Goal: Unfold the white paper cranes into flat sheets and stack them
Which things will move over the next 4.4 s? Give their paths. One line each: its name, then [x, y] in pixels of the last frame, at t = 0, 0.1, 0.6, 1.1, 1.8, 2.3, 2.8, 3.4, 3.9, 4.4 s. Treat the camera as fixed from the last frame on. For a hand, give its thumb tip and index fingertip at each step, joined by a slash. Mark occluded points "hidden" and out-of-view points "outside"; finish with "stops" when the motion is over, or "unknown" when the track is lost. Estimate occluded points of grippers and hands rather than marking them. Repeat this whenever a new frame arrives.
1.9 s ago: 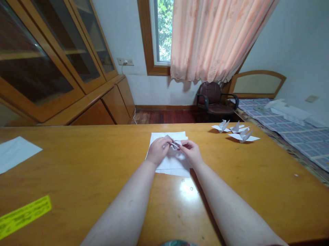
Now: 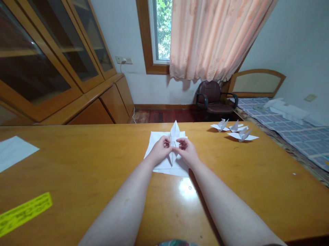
white paper crane: [174, 141] [175, 139] [176, 140] [174, 139] [175, 145] [175, 145] [175, 144] [173, 144] [175, 148] [177, 147]
left hand: [174, 148]/[170, 143] [173, 146]/[170, 143] [174, 146]/[169, 143] [170, 142]/[170, 143] [171, 143]/[173, 140] [171, 143]/[171, 142] [170, 142]/[168, 145] stops
right hand: [174, 148]/[177, 142] [174, 148]/[178, 141] [175, 146]/[180, 141] [176, 147]/[180, 140] [183, 140]/[182, 140] [179, 143]/[179, 141] [183, 139]/[184, 139] [179, 143]/[177, 139] [180, 143]/[176, 141] [185, 139]/[182, 141]

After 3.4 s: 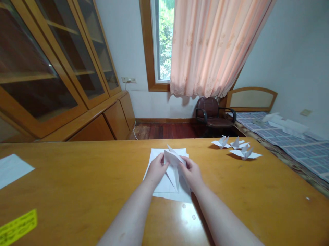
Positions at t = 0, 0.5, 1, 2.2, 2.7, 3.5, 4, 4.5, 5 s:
white paper crane: [174, 163] [176, 168] [178, 167] [174, 157] [171, 157] [175, 160] [176, 163] [177, 160] [174, 163]
left hand: [169, 162]/[170, 156] [171, 163]/[173, 162] [169, 162]/[169, 160] [171, 160]/[170, 155] [167, 157]/[160, 147] [169, 161]/[170, 156] [172, 161]/[170, 159] [175, 167]/[174, 158] [169, 159]/[169, 161]
right hand: [181, 163]/[178, 158] [181, 163]/[178, 160] [186, 158]/[184, 160] [184, 159]/[188, 165] [180, 164]/[180, 156] [178, 164]/[177, 164] [179, 163]/[177, 164] [179, 164]/[177, 166] [179, 164]/[180, 171]

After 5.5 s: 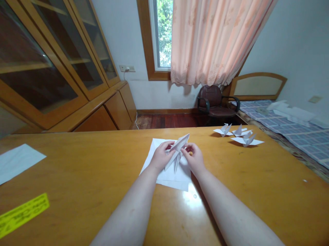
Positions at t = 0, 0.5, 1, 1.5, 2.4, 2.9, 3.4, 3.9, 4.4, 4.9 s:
white paper crane: [177, 149] [179, 149] [176, 148] [176, 146] [169, 148] [166, 152] [165, 155] [171, 149] [172, 164] [171, 158]
left hand: [175, 151]/[176, 143] [174, 151]/[175, 141] [167, 148]/[171, 145] [171, 148]/[171, 143] [162, 143]/[161, 140] unknown
right hand: [181, 150]/[185, 148] [184, 149]/[185, 151] [187, 150]/[185, 146] [187, 150]/[187, 145] [188, 144]/[189, 143] [189, 145]/[192, 141] [194, 148]/[192, 151] [202, 141]/[197, 144] [185, 148]/[181, 143] [187, 147]/[192, 138]

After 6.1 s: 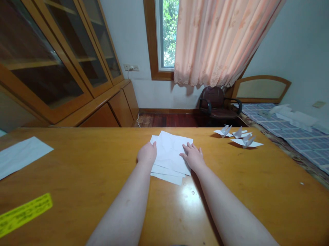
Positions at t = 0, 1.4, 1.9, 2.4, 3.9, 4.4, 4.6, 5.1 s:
white paper crane: [171, 152] [167, 153] [166, 153] [166, 153] [162, 156] stops
white paper crane: [247, 143] [247, 143] [247, 143] [248, 141] [173, 152] [179, 144] stops
left hand: [155, 143]/[152, 149] [177, 156]/[172, 145] [177, 156]/[172, 145] [176, 157]/[172, 146] [169, 144]/[166, 139] [170, 148]/[170, 141] [176, 150]/[169, 138] [176, 148]/[171, 143]
right hand: [180, 154]/[183, 145] [220, 143]/[227, 137] unknown

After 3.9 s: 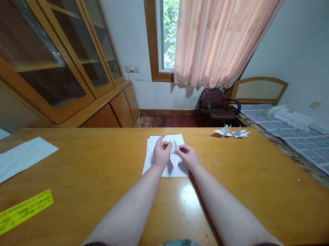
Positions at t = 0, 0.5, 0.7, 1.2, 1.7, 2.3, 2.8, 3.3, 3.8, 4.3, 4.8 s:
white paper crane: [175, 150] [181, 143] [178, 142] [179, 142] [181, 144] [177, 142] [178, 143] [188, 144] [180, 145] stops
left hand: [171, 143]/[168, 138] [173, 147]/[172, 140] [178, 149]/[171, 137] [178, 147]/[173, 142] [178, 147]/[177, 145] [179, 148]/[173, 138] [174, 145]/[173, 145] [175, 148]/[183, 149] [179, 147]/[181, 146] [178, 147]/[181, 147] [178, 146]/[177, 138]
right hand: [176, 151]/[176, 150] [184, 143]/[183, 143] [181, 146]/[181, 147] [180, 145]/[182, 144] [182, 144]/[184, 142] [181, 145]/[179, 147] [182, 144]/[183, 142] [191, 141]/[190, 143] [185, 144]/[184, 144] [184, 144]/[184, 143] [180, 147]/[185, 137]

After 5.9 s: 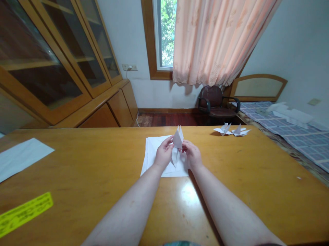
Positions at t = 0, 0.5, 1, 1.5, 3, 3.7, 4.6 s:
left hand: [175, 144]/[174, 137] [178, 147]/[177, 140] [177, 147]/[175, 138] [176, 147]/[175, 137] [177, 145]/[176, 145] [177, 145]/[176, 140] [174, 144]/[176, 140]
right hand: [185, 144]/[180, 145] [178, 147]/[178, 143] [180, 145]/[179, 143] [181, 145]/[180, 142] [178, 147]/[180, 144] [181, 146]/[179, 142] [178, 148]/[178, 143]

